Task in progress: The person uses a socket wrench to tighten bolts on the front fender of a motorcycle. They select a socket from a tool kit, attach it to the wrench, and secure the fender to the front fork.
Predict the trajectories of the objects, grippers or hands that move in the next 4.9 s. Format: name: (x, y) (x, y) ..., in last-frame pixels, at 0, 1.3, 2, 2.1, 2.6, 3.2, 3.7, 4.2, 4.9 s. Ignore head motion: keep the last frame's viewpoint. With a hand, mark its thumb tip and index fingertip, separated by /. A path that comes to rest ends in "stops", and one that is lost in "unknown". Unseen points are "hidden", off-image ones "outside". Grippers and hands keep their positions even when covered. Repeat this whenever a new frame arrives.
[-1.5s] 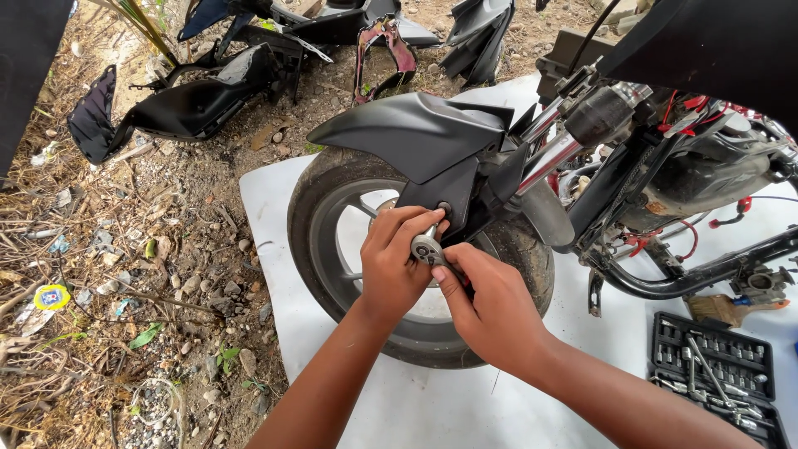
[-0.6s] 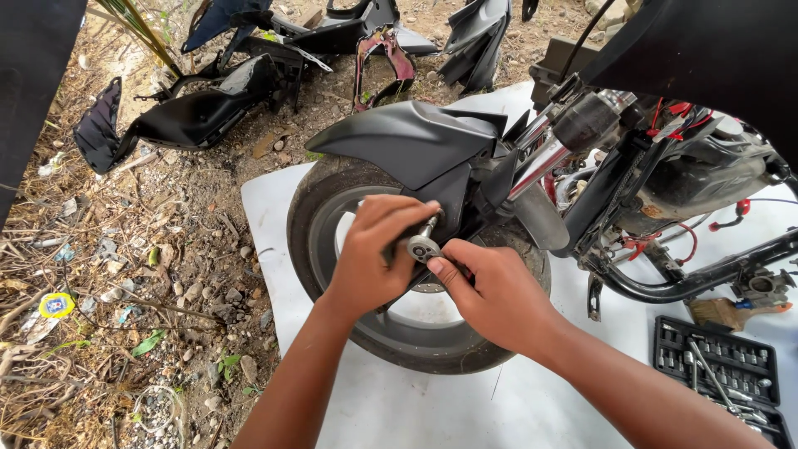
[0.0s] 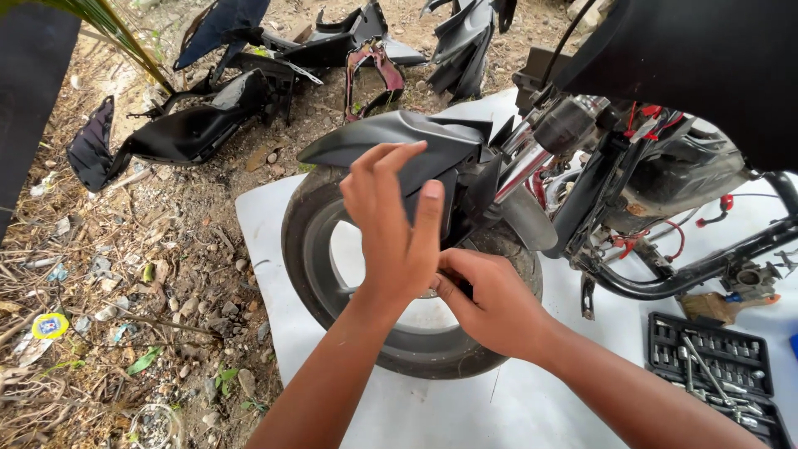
ratchet socket wrench with black handle: (449, 279) (439, 260) (448, 249) (444, 246) (431, 244) (432, 270) (435, 256) (423, 273) (441, 266)
left hand: (433, 185)/(419, 145) (403, 222)/(417, 218) (417, 243)/(414, 224) (418, 244)/(411, 224) (437, 250)/(426, 218) (426, 263)/(425, 226) (414, 240)/(407, 216) (412, 243)/(405, 226) (368, 270)/(341, 198)
right hand: (434, 280)/(430, 276) (431, 268)/(440, 277) (451, 254)/(443, 238) (443, 254)/(444, 243) (438, 242)/(458, 226) (437, 280)/(439, 265) (434, 261)/(446, 257) (427, 278)/(432, 288) (447, 270)/(457, 283)

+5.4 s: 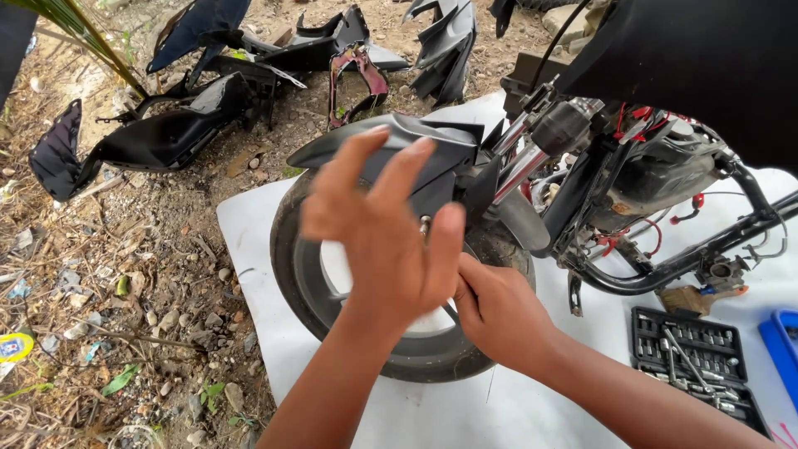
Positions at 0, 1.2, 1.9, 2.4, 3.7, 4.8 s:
ratchet socket wrench with black handle: (459, 277) (446, 263) (439, 246) (427, 246) (437, 283) (437, 281)
left hand: (450, 204)/(415, 144) (416, 261)/(428, 231) (403, 244)/(412, 233) (428, 249)/(413, 247) (403, 260)/(418, 243) (404, 261)/(418, 245)
right hand: (448, 278)/(452, 277) (447, 263)/(454, 273) (430, 249)/(444, 247) (413, 222)/(410, 194) (444, 302)/(449, 285) (444, 299)/(449, 283)

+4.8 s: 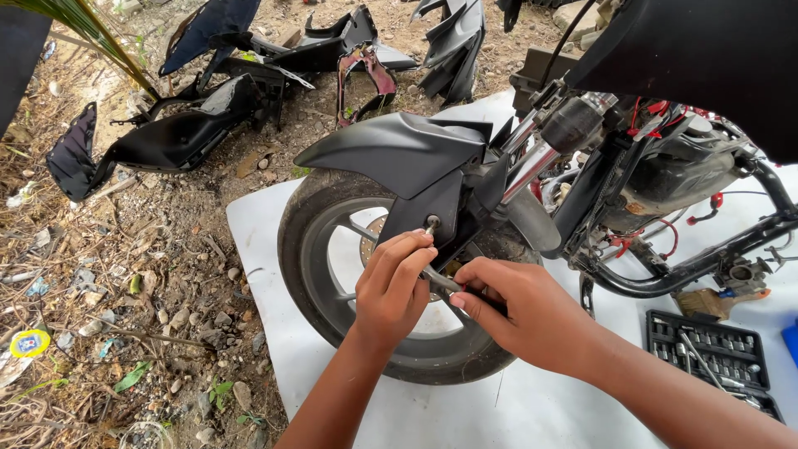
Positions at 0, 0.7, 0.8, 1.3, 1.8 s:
ratchet socket wrench with black handle: (449, 284) (454, 277) (456, 271) (461, 256) (452, 241)
left hand: (415, 264)/(429, 248) (417, 261)/(430, 240) (418, 257)/(433, 234) (414, 251)/(435, 224) (427, 239)/(425, 227)
right hand: (456, 303)/(461, 286) (461, 290)/(468, 285) (464, 283)/(471, 278) (454, 261)/(469, 249) (442, 253)/(459, 238)

